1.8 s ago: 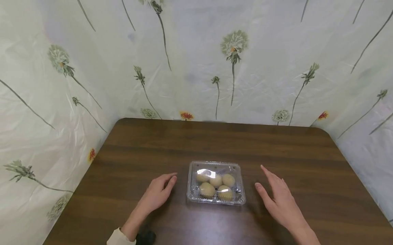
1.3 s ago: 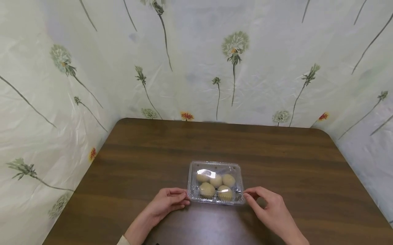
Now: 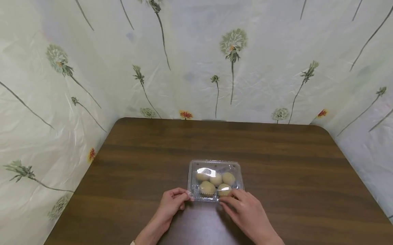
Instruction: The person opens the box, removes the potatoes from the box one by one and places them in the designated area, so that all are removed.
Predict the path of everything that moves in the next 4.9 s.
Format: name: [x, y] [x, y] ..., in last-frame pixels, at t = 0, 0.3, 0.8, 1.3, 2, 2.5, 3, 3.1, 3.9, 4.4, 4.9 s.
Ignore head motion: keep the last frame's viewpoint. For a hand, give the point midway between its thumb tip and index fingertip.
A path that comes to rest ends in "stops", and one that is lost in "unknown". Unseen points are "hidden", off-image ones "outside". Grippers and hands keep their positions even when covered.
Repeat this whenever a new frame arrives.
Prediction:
clear plastic clamshell box: [216, 180] [216, 180] [216, 180] [215, 179] [215, 178] [215, 172] stops
left hand: [199, 193] [199, 193] [199, 192] [199, 191] [199, 191] [199, 188] [199, 188] [199, 188] [199, 177] stops
right hand: [226, 199] [226, 199] [227, 195] [227, 194] [231, 186] [245, 196] [241, 190] [240, 188] [231, 187] [226, 185] [226, 185]

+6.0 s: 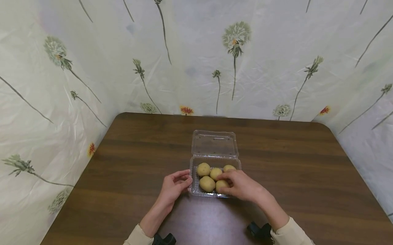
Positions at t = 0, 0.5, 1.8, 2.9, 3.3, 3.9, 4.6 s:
small yellow potato: [222, 186] [224, 185] [225, 185] [228, 182] [231, 179] [235, 177] [239, 174]
right hand: [224, 183] [225, 183] [228, 182] [233, 178] [237, 173] [241, 171] [245, 168]

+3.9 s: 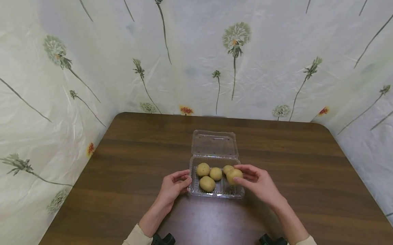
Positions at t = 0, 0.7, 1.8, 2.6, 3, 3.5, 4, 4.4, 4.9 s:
small yellow potato: [235, 177] [239, 174] [243, 172] [247, 170] [248, 170] [251, 168] [254, 168] [255, 167] [257, 166]
right hand: [241, 171] [245, 168] [249, 166] [254, 164] [255, 164] [258, 163] [260, 162] [262, 162] [264, 160]

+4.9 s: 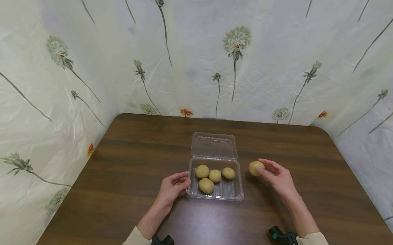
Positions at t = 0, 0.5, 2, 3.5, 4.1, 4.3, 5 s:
right hand: [263, 163] [265, 162] [267, 161] [265, 158] [268, 158] [268, 159] [271, 161]

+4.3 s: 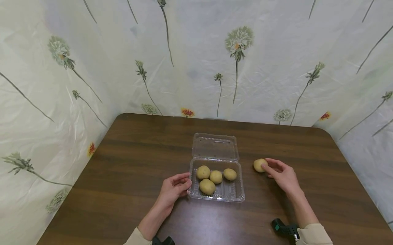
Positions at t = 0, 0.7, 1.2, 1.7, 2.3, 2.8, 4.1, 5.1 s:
right hand: [270, 160] [273, 162] [275, 165] [277, 166] [275, 167] [272, 169] [260, 171] [250, 172]

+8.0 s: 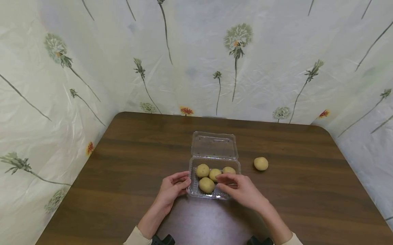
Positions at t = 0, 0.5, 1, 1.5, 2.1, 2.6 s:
right hand: [224, 179] [219, 180] [217, 180] [214, 180] [209, 180] [209, 180]

